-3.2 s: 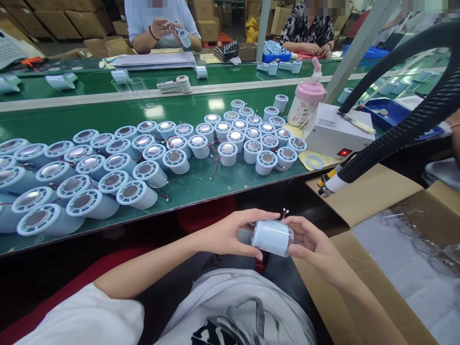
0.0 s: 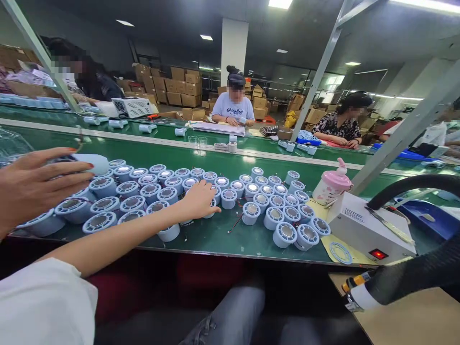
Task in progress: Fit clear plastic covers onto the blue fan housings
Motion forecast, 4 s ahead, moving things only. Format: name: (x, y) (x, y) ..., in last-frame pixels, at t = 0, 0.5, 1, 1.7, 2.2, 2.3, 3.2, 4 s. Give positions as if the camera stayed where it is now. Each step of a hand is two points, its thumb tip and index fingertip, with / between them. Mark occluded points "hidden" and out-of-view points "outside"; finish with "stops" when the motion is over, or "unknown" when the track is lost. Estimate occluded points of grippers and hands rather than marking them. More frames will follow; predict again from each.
blue fan housing: (210, 206) (228, 250) (252, 308) (269, 301) (273, 312) (274, 307) (278, 328) (281, 331)
clear plastic cover: hidden hidden (288, 326) (287, 313) (279, 318) (280, 312) (286, 337) (290, 340)

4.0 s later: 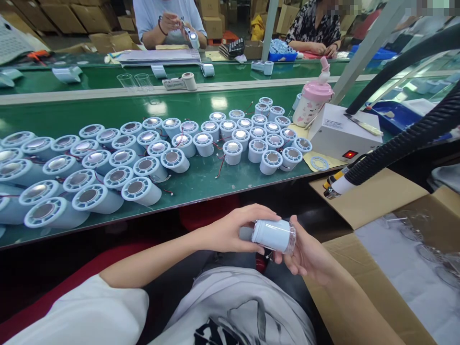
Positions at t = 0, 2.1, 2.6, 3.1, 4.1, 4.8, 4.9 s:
blue fan housing: (272, 235) (259, 95) stops
blue fan housing: (232, 151) (226, 153) (231, 160) (254, 200) (265, 222) (271, 229) (275, 230)
clear plastic cover: hidden hidden hidden (324, 251) (297, 223) (283, 233) (285, 234)
left hand: (265, 258)/(283, 221) (169, 157)/(171, 165) (247, 164)/(233, 151) (254, 180)/(263, 192) (277, 222)/(283, 220) (275, 255)/(289, 219) (278, 256)/(295, 221)

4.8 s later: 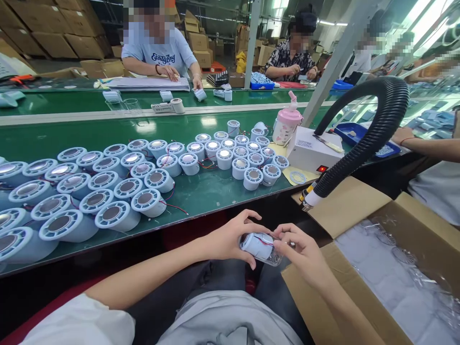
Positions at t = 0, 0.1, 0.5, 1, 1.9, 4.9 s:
blue fan housing: (257, 246) (262, 248) (266, 247) (268, 257) (271, 262) hidden
clear plastic cover: (266, 250) (268, 251) (271, 249) (275, 259) (278, 264) hidden
left hand: (259, 274)/(271, 235) (262, 275)/(277, 237) (264, 265)/(272, 226) (259, 290)/(279, 236) (262, 291)/(283, 241) unknown
right hand: (274, 241)/(283, 258) (278, 237)/(286, 255) (277, 270)/(275, 246) (282, 276)/(280, 246) (289, 241)/(278, 259) unknown

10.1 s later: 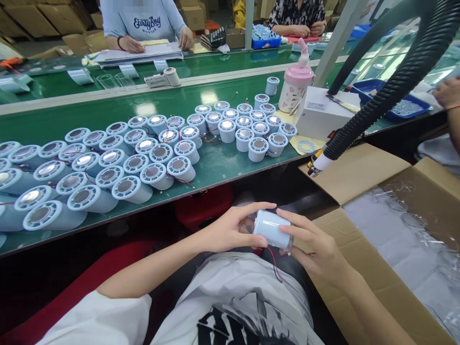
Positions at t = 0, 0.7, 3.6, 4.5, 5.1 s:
blue fan housing: (272, 229) (276, 232) (188, 83) stops
blue fan housing: (181, 169) (181, 169) (222, 202) (257, 212) (260, 217)
clear plastic cover: hidden hidden (293, 220) (264, 213) (267, 218)
left hand: (270, 249)/(277, 207) (265, 256)/(279, 209) (223, 179)/(231, 195) (260, 232)/(266, 198) (257, 240)/(269, 197)
right hand: (287, 245)/(282, 226) (289, 246)/(281, 218) (298, 230)/(290, 209) (273, 213)/(273, 217) (273, 231)/(271, 208)

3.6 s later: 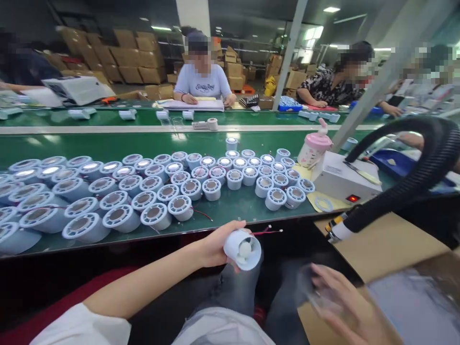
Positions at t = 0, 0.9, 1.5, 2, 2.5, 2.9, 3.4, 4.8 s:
blue fan housing: (242, 248) (277, 269) (281, 277) (281, 279) (281, 280) (283, 281) (291, 262) (332, 312)
clear plastic cover: (315, 290) (284, 273) (288, 281) (287, 283) (287, 284) (289, 286) (297, 269) (333, 313)
left hand: (247, 225)/(250, 241) (278, 297)/(287, 255) (276, 307)/(291, 256) (275, 310)/(292, 260) (272, 309)/(291, 260) (274, 308)/(294, 264) (286, 278)/(290, 236) (318, 341)/(332, 294)
right hand: (322, 307)/(312, 275) (295, 277)/(294, 281) (293, 299)/(292, 269) (296, 280)/(292, 267) (298, 260)/(286, 279) (298, 263)/(283, 301) (294, 289)/(302, 261) (332, 341)/(341, 298)

